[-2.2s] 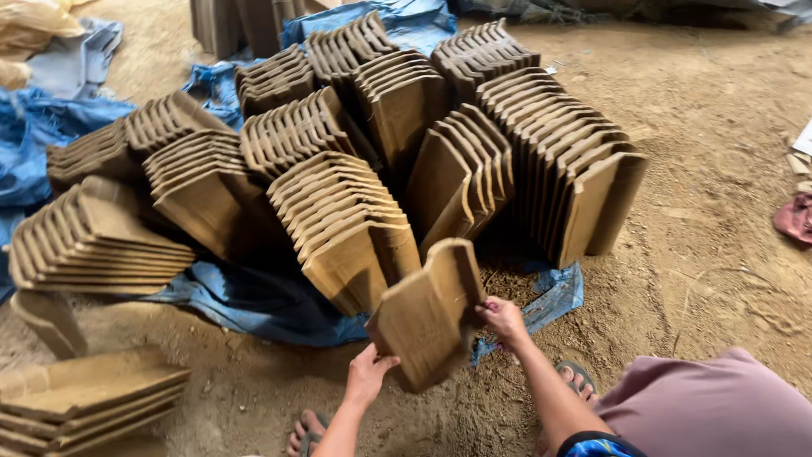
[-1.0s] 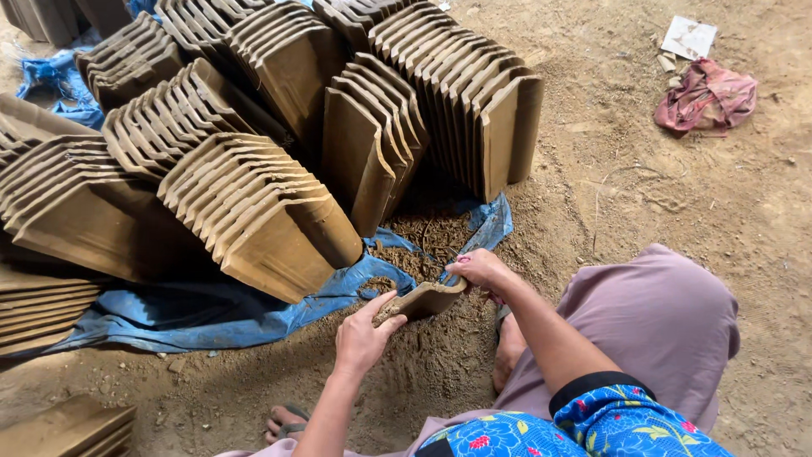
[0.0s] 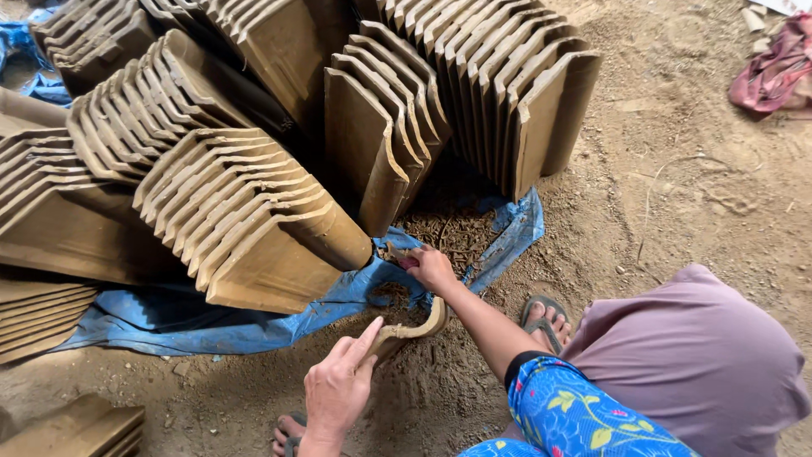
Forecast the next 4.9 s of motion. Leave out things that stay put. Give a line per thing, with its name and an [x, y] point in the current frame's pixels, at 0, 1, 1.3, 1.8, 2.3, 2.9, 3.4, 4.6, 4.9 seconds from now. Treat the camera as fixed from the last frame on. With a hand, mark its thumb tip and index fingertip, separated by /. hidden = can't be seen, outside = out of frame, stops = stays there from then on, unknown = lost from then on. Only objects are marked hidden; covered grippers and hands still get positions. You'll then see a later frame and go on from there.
curved clay roof tile: [409, 330] [416, 234] [432, 193] [421, 187] stops
curved clay roof tile: [66, 425] [66, 425] [66, 425] [66, 425] [66, 425] [66, 425] [66, 425] [66, 425] [46, 448]
small knife with pink handle: [403, 256] hidden hidden [470, 221] [463, 254] [456, 190] [217, 353] outside outside
left hand: [370, 360]/[377, 318] [405, 239]/[401, 206] [429, 175]/[429, 148] [399, 171]/[399, 146] [355, 235]/[343, 199] outside outside outside outside
right hand: [408, 271]/[409, 257] [475, 214]/[479, 212] [472, 220]/[480, 217] [466, 206]/[468, 206] [467, 241]/[459, 246] [438, 197]/[447, 200] [211, 368]/[219, 358] outside outside

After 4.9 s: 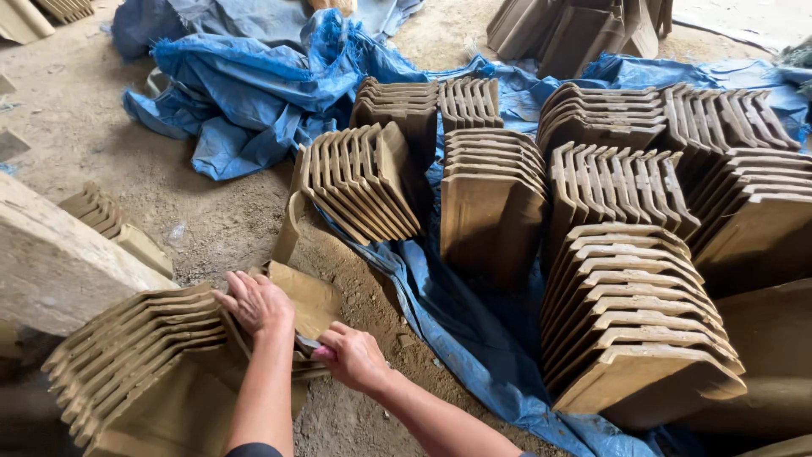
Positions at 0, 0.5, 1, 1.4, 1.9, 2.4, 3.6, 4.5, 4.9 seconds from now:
curved clay roof tile: [304, 298] [370, 335] outside outside outside outside outside outside outside
small knife with pink handle: [321, 350] [409, 414] outside outside outside outside [657, 440] outside outside
left hand: [254, 278]/[234, 272] [349, 323]/[351, 304] outside outside outside outside outside outside outside
right hand: [314, 349]/[326, 350] [402, 409]/[401, 407] outside outside outside outside [666, 451]/[660, 450] outside outside

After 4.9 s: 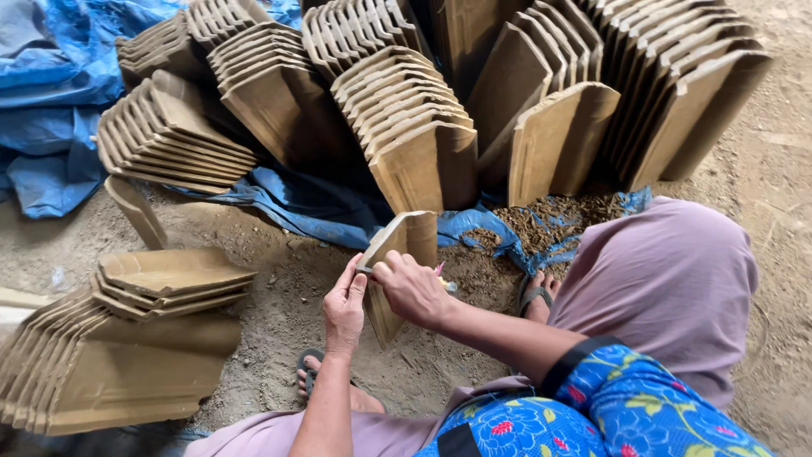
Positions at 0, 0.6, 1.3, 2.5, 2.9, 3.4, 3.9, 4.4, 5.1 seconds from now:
curved clay roof tile: [400, 267] [391, 279] [383, 291] [390, 296] [400, 301] [391, 309] [397, 300] [392, 289] [387, 290]
small knife with pink handle: [374, 272] [444, 239] [412, 277] [426, 266] [429, 270] [433, 274] [423, 276] [412, 277] [452, 274]
left hand: [361, 274]/[360, 255] [361, 278]/[352, 253] [398, 271]/[383, 262] [406, 282]/[388, 272] [414, 298]/[392, 282] [391, 301]/[388, 292] [393, 296]/[390, 286] [332, 308]/[346, 298] [320, 305]/[337, 295]
right hand: [384, 281]/[385, 278] [454, 250]/[449, 251] [425, 292]/[423, 289] [440, 273]/[435, 275] [450, 277]/[456, 284] [445, 279]/[439, 279] [456, 265]/[453, 272] [428, 285]/[421, 286] [457, 279]/[455, 285]

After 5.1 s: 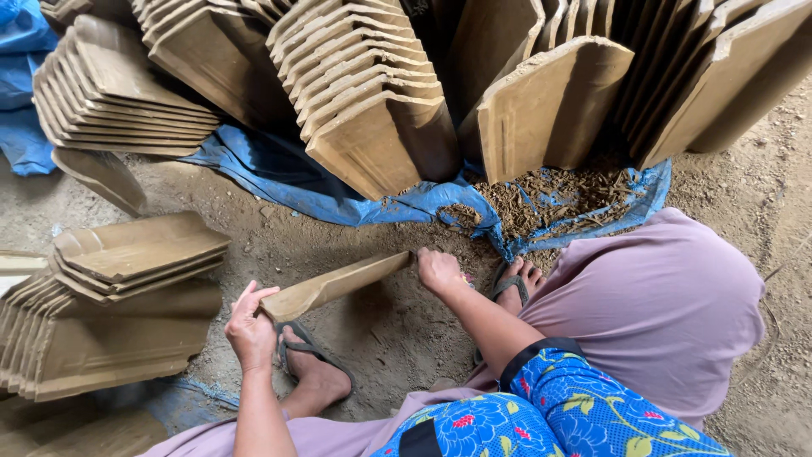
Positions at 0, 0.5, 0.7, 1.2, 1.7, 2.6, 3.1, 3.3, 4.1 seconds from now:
curved clay roof tile: [336, 284] [329, 288] [325, 288] [345, 281] [334, 312] [355, 269] [340, 281] [340, 275] [355, 268]
small knife with pink handle: [422, 256] [347, 280] [399, 262] [410, 277] [419, 290] [350, 271] [399, 229] [403, 223] [429, 231]
left hand: [261, 302]/[277, 293] [259, 301]/[273, 292] [259, 303]/[272, 296] [279, 291]/[292, 281] [283, 299]/[276, 297] [319, 327]/[330, 300] [305, 329]/[314, 303] [303, 328]/[310, 305] [310, 306]/[308, 288]
right hand: [427, 263]/[426, 268] [356, 286]/[358, 288] [402, 262]/[403, 269] [445, 270]/[448, 279] [410, 299]/[413, 300] [370, 279]/[365, 277] [410, 229]/[408, 233] [416, 228]/[412, 227] [419, 237]/[425, 234]

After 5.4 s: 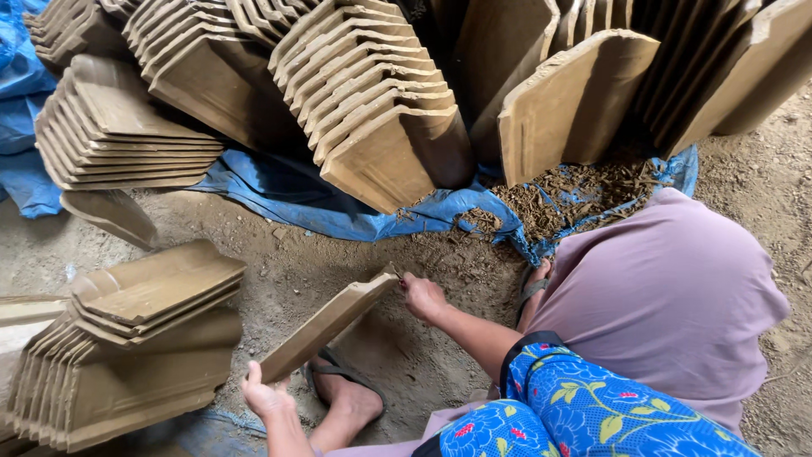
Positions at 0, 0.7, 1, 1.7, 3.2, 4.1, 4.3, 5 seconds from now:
curved clay roof tile: [325, 328] [339, 321] [328, 338] [340, 291] [340, 296] [340, 294] [337, 291] [330, 286]
small knife with pink handle: [403, 282] [398, 276] [392, 260] [375, 204] [354, 248] [341, 268] [338, 289] [327, 320]
left hand: [252, 362]/[254, 365] [277, 348]/[269, 331] [372, 317]/[362, 299] [324, 319]/[305, 309] [330, 326]/[318, 315] [338, 321]/[316, 298] [341, 324]/[301, 297] [334, 321]/[288, 297]
right hand: [418, 295]/[406, 292] [408, 287]/[402, 290] [409, 291]/[410, 293] [373, 206]/[373, 221] [371, 251]/[367, 251] [333, 273]/[358, 283] [334, 295]/[362, 303] [323, 328]/[349, 331]

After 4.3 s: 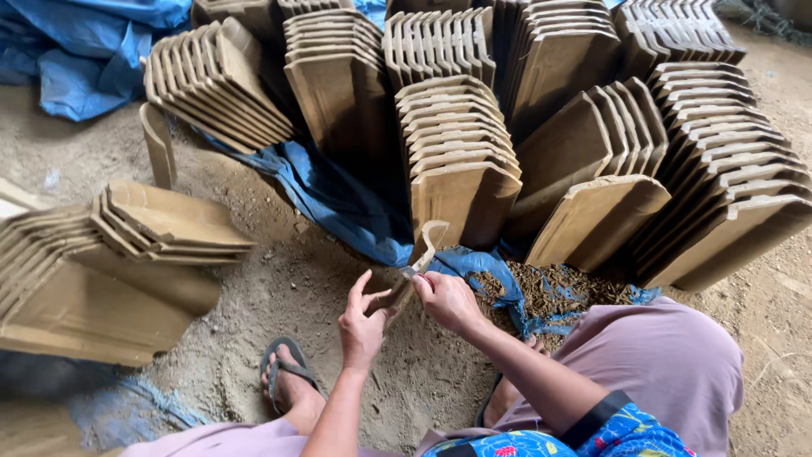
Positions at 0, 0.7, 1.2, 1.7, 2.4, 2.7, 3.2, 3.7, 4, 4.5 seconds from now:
curved clay roof tile: [405, 279] [397, 274] [392, 282] [392, 292] [378, 294] [363, 294] [362, 288] [363, 291] [364, 299] [362, 293]
small knife with pink handle: [414, 275] [386, 300] [397, 277] [414, 239] [429, 238] [402, 257] [399, 250] [395, 243] [409, 263] [377, 297]
left hand: [395, 309]/[372, 272] [384, 306]/[358, 268] [384, 305]/[374, 272] [383, 305]/[379, 290] [360, 305]/[353, 289] [339, 310]/[330, 296] [333, 306]/[324, 290] [342, 295]/[332, 276] [347, 286]/[335, 258] [364, 289]/[346, 288]
right hand: [412, 278]/[425, 296] [383, 304]/[397, 319] [400, 288]/[408, 289] [422, 243]/[423, 244] [434, 242]/[433, 245] [405, 261]/[405, 267] [425, 316]/[422, 322] [393, 245]/[397, 250] [405, 271]/[408, 274] [387, 307]/[388, 310]

